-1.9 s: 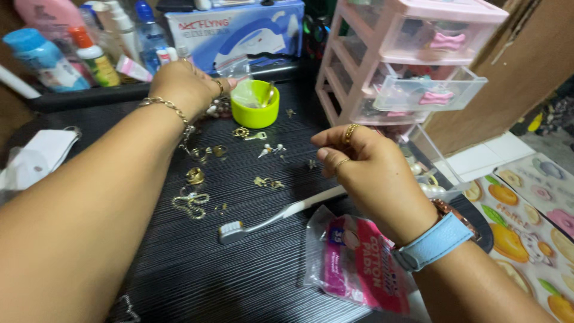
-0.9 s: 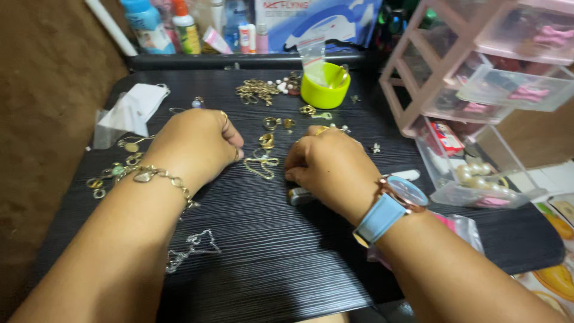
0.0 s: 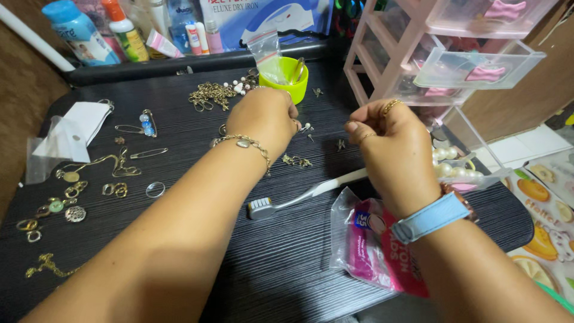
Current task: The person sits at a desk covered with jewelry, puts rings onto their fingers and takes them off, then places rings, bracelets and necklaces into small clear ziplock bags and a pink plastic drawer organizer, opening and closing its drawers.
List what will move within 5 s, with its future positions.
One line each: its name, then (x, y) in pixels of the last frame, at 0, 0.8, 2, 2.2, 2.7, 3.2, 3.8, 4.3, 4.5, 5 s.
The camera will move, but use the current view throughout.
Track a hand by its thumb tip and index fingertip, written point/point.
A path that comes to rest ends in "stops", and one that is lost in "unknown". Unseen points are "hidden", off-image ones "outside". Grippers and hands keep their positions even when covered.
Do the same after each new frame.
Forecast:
pearl stud earring: (288, 129) (274, 132) (287, 128) (287, 128) (288, 128) (288, 127) hidden hidden hidden (308, 134)
left hand: (294, 128)/(290, 123) (272, 121)/(273, 121) (271, 132)/(277, 123) (275, 124)/(282, 119) (286, 133)/(297, 125) (287, 128)/(286, 125) (285, 130)/(279, 127) (300, 130)/(307, 127) (302, 117)/(303, 115) (303, 126)/(308, 85)
right hand: (350, 125)/(357, 119) (348, 134)/(353, 129) (340, 130)/(340, 123) (335, 134)/(331, 129) (323, 128)/(324, 124) (321, 122)/(321, 118) (353, 107)/(355, 109) (351, 114)/(354, 115) (354, 114)/(354, 114) (331, 118)/(334, 115)

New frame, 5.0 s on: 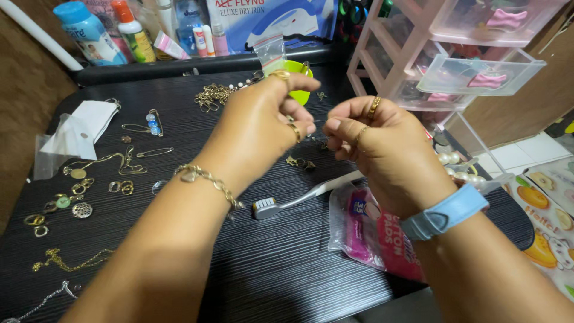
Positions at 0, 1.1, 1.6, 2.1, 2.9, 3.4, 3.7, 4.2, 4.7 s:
pearl stud earring: (311, 135) (323, 114) (326, 116) (327, 115) (329, 113) (333, 117) (331, 116) (334, 115) (291, 124)
left hand: (306, 127)/(311, 87) (321, 116)/(305, 60) (323, 116)/(317, 78) (328, 119)/(323, 84) (329, 118)/(320, 84) (327, 110)/(329, 114) (325, 113)/(325, 117) (327, 119)/(329, 118) (273, 129)/(271, 127)
right hand: (335, 120)/(337, 117) (345, 114)/(340, 99) (343, 113)/(343, 100) (338, 123)/(341, 101) (343, 116)/(351, 96) (350, 115)/(358, 91) (346, 111)/(352, 91) (346, 113)/(350, 99) (364, 124)/(364, 120)

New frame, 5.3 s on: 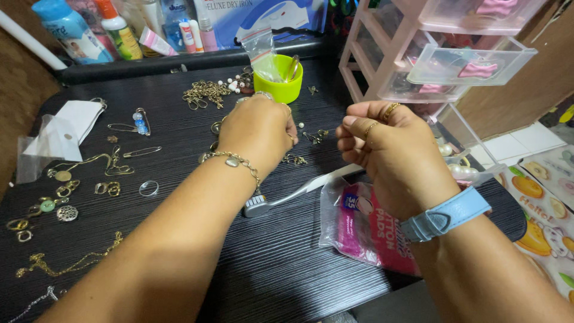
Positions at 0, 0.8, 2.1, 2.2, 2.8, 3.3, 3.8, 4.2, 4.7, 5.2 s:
pearl stud earring: (301, 126) (301, 126) (301, 126) (301, 126) (301, 126) (307, 135) (317, 125) (327, 115) (303, 123) (303, 123)
left hand: (293, 140)/(289, 139) (282, 121)/(278, 107) (313, 109)/(313, 82) (313, 107)/(313, 85) (276, 124)/(278, 117) (301, 135)/(302, 133) (308, 109)/(303, 89) (326, 119)/(326, 74) (286, 117)/(294, 83) (276, 136)/(286, 110)
right hand: (353, 118)/(353, 114) (319, 132)/(319, 126) (322, 112)/(326, 102) (325, 115)/(325, 104) (339, 131)/(342, 118) (337, 131)/(343, 121) (339, 122)/(345, 109) (336, 118)/(337, 110) (335, 124)/(340, 115) (316, 146)/(311, 132)

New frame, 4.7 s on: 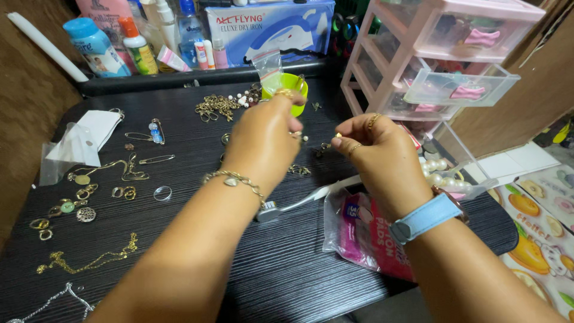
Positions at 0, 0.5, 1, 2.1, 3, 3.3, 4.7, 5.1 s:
left hand: (291, 133)/(300, 104) (281, 151)/(291, 128) (287, 142)/(285, 132) (288, 149)/(286, 136) (297, 168)/(289, 158) (284, 158)/(287, 160) (290, 146)/(290, 148) (292, 149)/(292, 151)
right hand: (337, 141)/(341, 133) (319, 161)/(314, 148) (330, 153)/(330, 141) (323, 150)/(328, 140) (319, 171)/(313, 158) (339, 152)/(332, 142) (331, 152)/(332, 142) (330, 152)/(331, 143)

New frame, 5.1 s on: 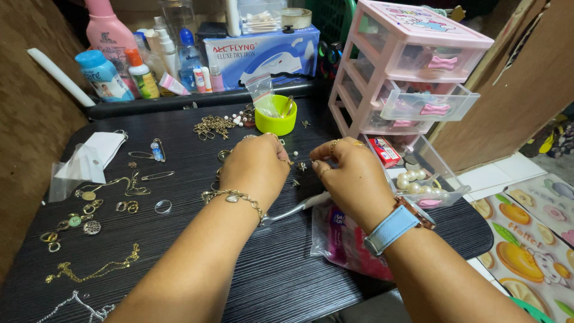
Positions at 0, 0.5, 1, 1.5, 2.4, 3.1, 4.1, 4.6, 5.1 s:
left hand: (281, 162)/(281, 164) (282, 162)/(282, 167) (283, 163)/(282, 164) (285, 162)/(283, 164) (277, 168)/(277, 169) (274, 182)/(268, 168) (273, 172)/(266, 166) (275, 172)/(268, 165) (276, 169)/(269, 162)
right hand: (316, 164)/(317, 155) (314, 162)/(315, 153) (316, 161)/(316, 150) (314, 159)/(315, 149) (303, 187)/(303, 172) (291, 187)/(288, 181) (290, 175)/(293, 169) (289, 176)/(296, 169) (290, 170)/(299, 162)

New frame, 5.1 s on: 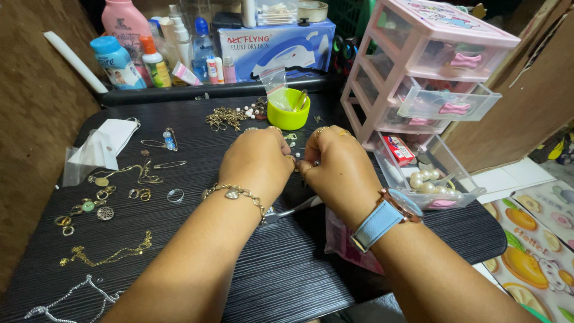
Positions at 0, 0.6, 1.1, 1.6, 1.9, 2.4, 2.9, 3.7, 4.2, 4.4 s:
small gold earring: (295, 164) (295, 164) (295, 164) (295, 165) (292, 172) (292, 172) (295, 167) (295, 139) (311, 138) (313, 146)
left hand: (289, 163)/(282, 155) (288, 162)/(282, 154) (288, 163)/(282, 156) (290, 164)/(282, 157) (286, 160)/(281, 157) (256, 155)/(261, 159) (292, 165)/(290, 160) (286, 140)/(287, 142) (300, 138)/(300, 142) (304, 144)/(303, 147)
right hand: (304, 164)/(314, 156) (302, 164)/(313, 157) (304, 165)/(314, 156) (301, 165)/(316, 158) (304, 165)/(321, 160) (318, 156)/(331, 159) (344, 159)/(342, 148) (333, 157)/(335, 154) (325, 143)/(331, 128) (321, 147)/(322, 133)

